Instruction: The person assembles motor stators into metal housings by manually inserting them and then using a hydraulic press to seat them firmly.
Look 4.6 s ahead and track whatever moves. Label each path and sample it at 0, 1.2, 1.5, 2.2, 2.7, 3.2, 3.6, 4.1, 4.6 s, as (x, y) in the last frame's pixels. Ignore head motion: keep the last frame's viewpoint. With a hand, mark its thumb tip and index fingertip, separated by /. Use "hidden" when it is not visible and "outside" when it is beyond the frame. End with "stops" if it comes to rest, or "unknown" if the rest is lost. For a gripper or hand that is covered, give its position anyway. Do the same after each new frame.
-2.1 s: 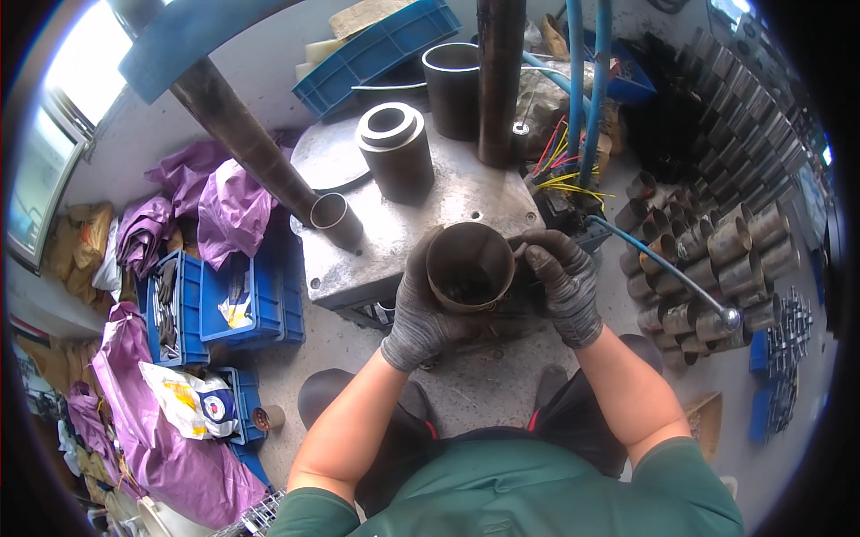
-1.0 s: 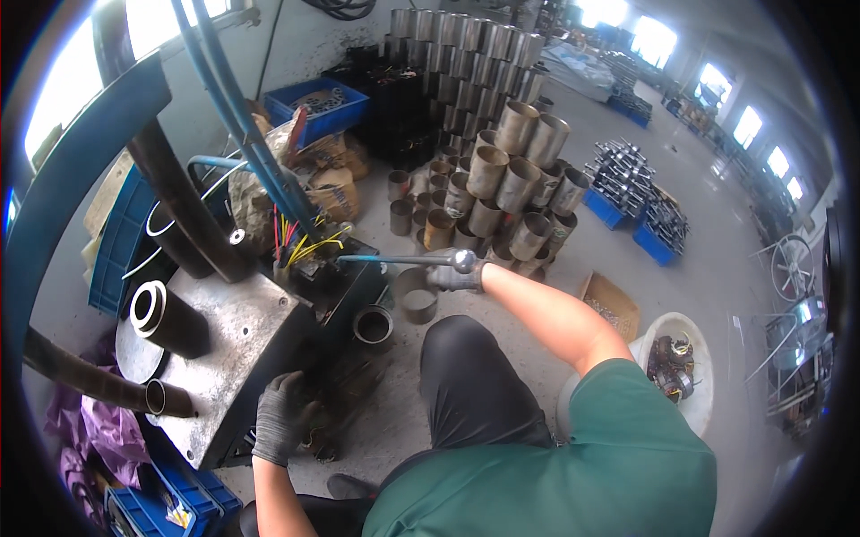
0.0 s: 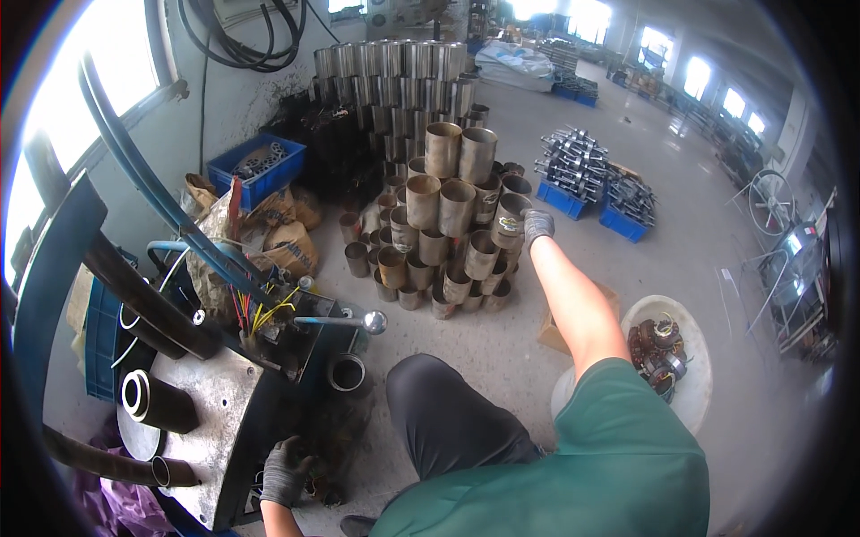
left hand: (311, 462)/(296, 440) (318, 401)/(321, 393) (312, 404)/(323, 396) (301, 388)/(307, 384) (301, 389)/(298, 383) (297, 392)/(295, 385) (292, 395)/(289, 387) (289, 396)/(295, 387) (286, 399)/(292, 392)
right hand: (520, 210)/(520, 217) (348, 348)/(346, 338) (344, 353)/(342, 343) (345, 358)/(342, 349) (339, 365)/(335, 356) (340, 368)/(335, 360) (341, 369)/(336, 362) stops

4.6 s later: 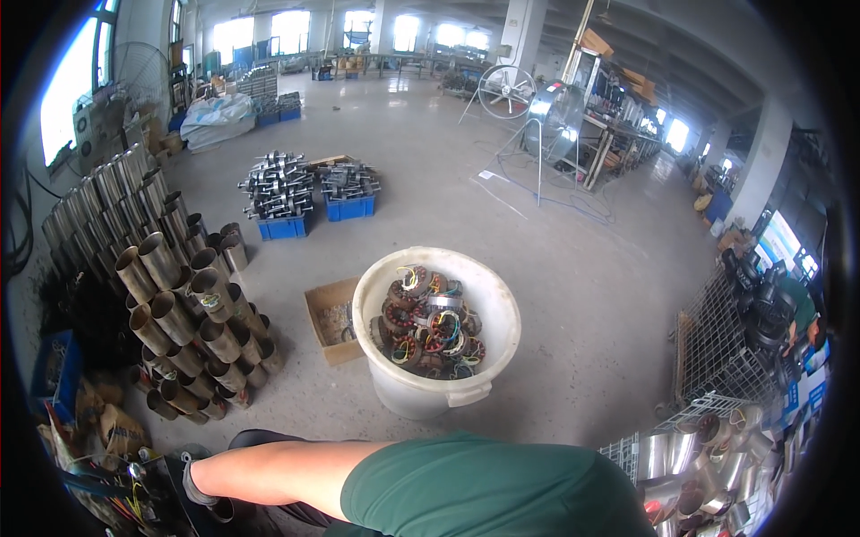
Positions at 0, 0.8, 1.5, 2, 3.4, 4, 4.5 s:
right hand: (201, 504)/(198, 504) (201, 502)/(199, 504) (199, 522)/(200, 527) outside unknown

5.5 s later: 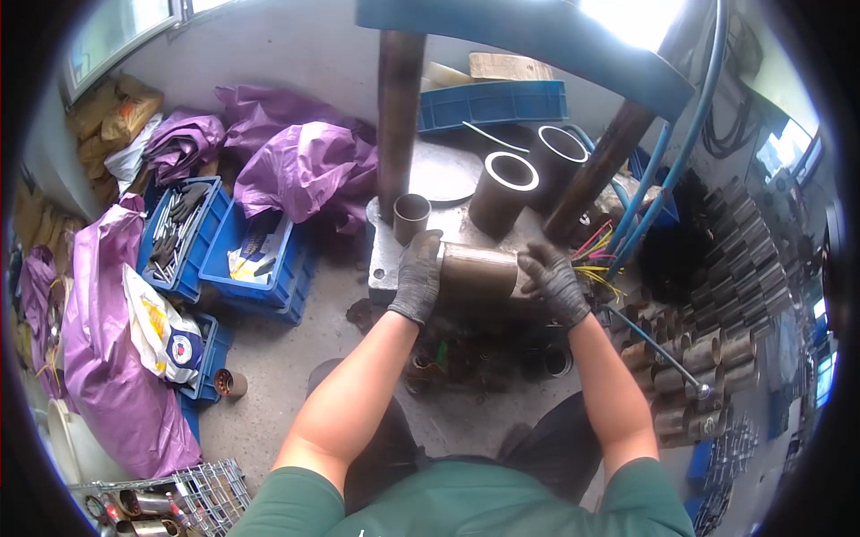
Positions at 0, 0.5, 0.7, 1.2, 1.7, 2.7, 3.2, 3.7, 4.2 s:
narrower steel pressing cylinder: (478, 273) (504, 275) (510, 275) (507, 272) (529, 261) (514, 270) (519, 276) (516, 271) (556, 255)
wound stator with coloured wires: hidden (463, 258) (469, 259) (464, 266) (488, 245) (473, 255) (478, 260) (465, 266) (468, 281)
left hand: (426, 237)/(432, 233) (469, 264)/(463, 240) (475, 262)/(468, 237) (470, 258)/(460, 239) (492, 272)/(486, 216) (479, 258)/(468, 232) (490, 260)/(476, 227) (467, 250)/(461, 232) (436, 244)/(460, 235)
right hand: (519, 253)/(527, 234) (531, 276)/(519, 271) (536, 281)/(525, 274) (535, 279)/(525, 278) (547, 273)/(538, 261) (537, 280)/(530, 275) (542, 280)/(535, 268) (542, 275)/(535, 269) (556, 274)/(567, 252)

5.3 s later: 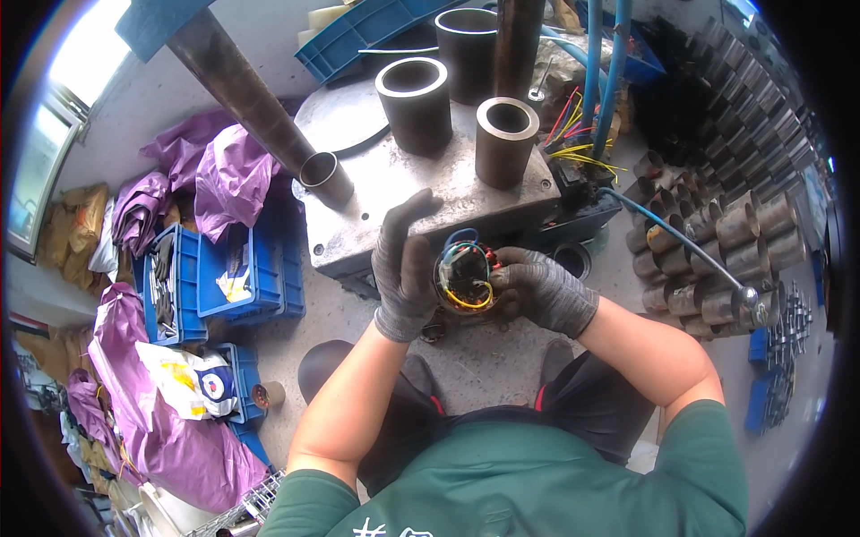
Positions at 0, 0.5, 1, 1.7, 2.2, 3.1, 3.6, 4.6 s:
wound stator with coloured wires: (466, 274) (490, 239) (637, 273) (732, 488) hidden hidden hidden hidden
left hand: (417, 238)/(423, 196) (437, 229)/(434, 198) (437, 236)/(455, 187) (477, 256)/(489, 243) (483, 278)/(494, 267) (245, 402)/(237, 393) outside outside
right hand: (493, 272)/(477, 265) (512, 263)/(508, 220) (656, 287)/(650, 260) (737, 485)/(735, 494) (714, 490)/(717, 492) (556, 262)/(545, 251) (544, 244)/(542, 243) (556, 246)/(549, 235)

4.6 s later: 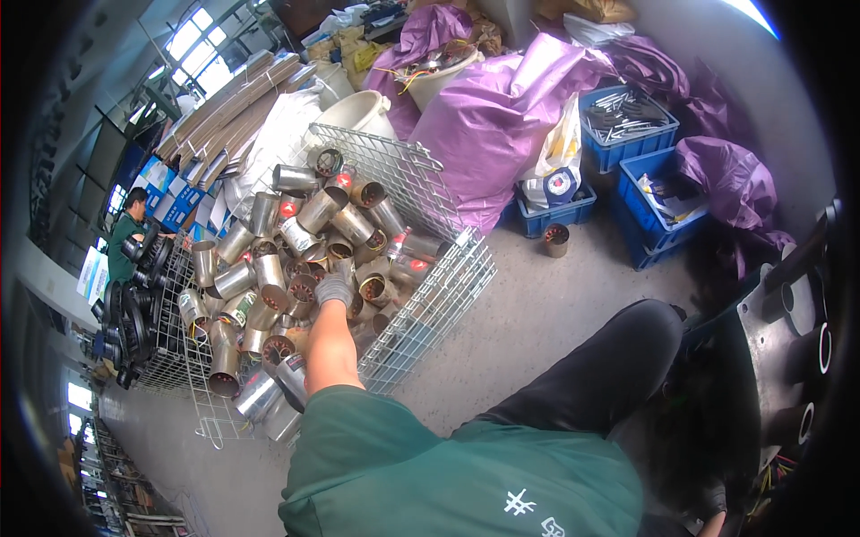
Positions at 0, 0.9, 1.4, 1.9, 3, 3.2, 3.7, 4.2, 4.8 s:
red-labelled steel housing with stator: hidden (701, 212) (763, 448) (750, 459) (751, 460) (754, 454) (745, 455) stops
left hand: (342, 289)/(337, 281) (689, 231)/(661, 205) (756, 458)/(774, 428) (745, 465)/(784, 414) (745, 459)/(777, 426) (750, 455)/(779, 415) (732, 466)/(777, 425) (739, 461)/(762, 434) (737, 456)/(752, 450)
right hand: (698, 484)/(704, 476) (727, 445)/(749, 408) unknown

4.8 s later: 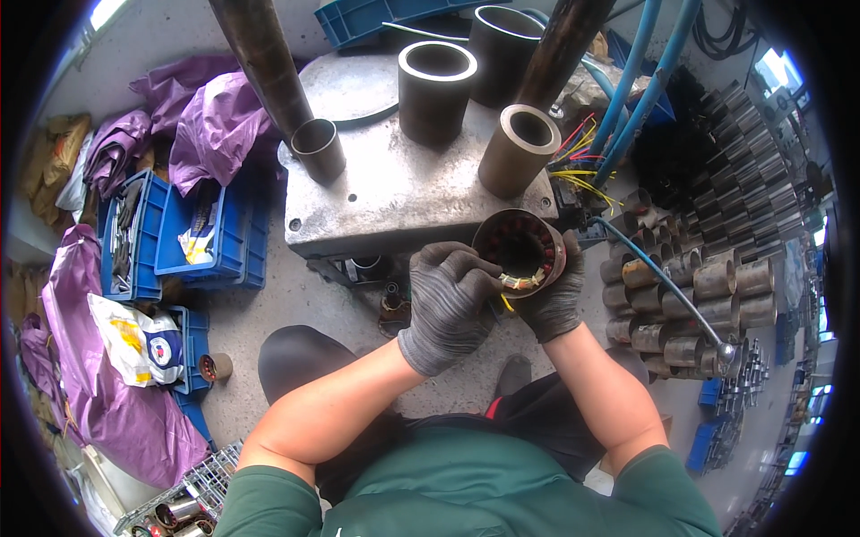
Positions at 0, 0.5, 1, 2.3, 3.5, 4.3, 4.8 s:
narrower steel pressing cylinder: (519, 150) (519, 150) (519, 150) (519, 150) (519, 150) (512, 159) (440, 80)
red-labelled steel housing with stator: (519, 252) (516, 240) (527, 260) (460, 43) (450, 26) stops
blue press lever with ball knob: (666, 278) (666, 278) (666, 278) (666, 278) (666, 279) (691, 209) (679, 214)
left hand: (499, 297)/(501, 283) (495, 281)/(486, 243) (476, 271)/(473, 247) (466, 181)/(476, 185) (457, 194)/(457, 192) (533, 162)/(506, 134) (442, 92)/(403, 42)
right hand: (576, 232)/(520, 217) (576, 229)/(524, 214) (586, 229)/(523, 213) outside (693, 319)/(689, 296) (722, 146)/(732, 152) (722, 156)/(719, 158)

